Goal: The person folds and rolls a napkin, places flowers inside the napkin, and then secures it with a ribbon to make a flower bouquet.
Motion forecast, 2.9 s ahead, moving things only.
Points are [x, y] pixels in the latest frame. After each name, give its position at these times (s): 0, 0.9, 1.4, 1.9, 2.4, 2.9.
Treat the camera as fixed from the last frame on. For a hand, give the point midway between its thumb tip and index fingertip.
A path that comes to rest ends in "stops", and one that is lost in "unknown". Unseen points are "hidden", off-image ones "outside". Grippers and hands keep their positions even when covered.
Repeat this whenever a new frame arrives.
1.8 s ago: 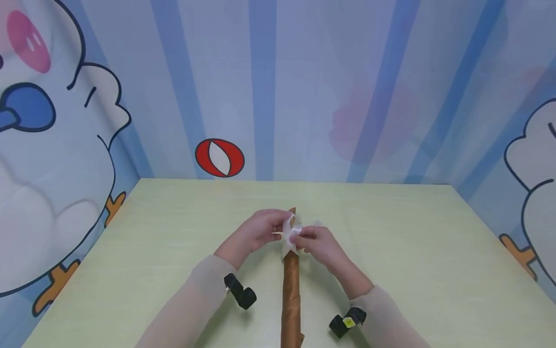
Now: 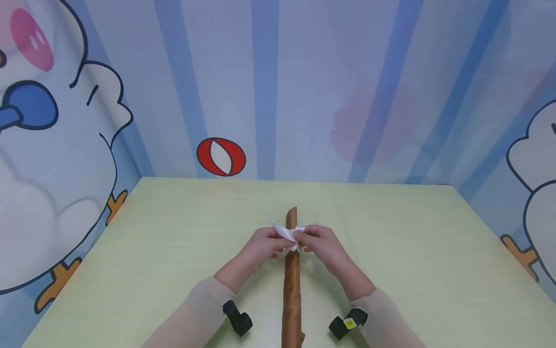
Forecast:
right hand: [292, 230] [293, 230] [293, 230] [294, 232] [298, 234] [304, 234]

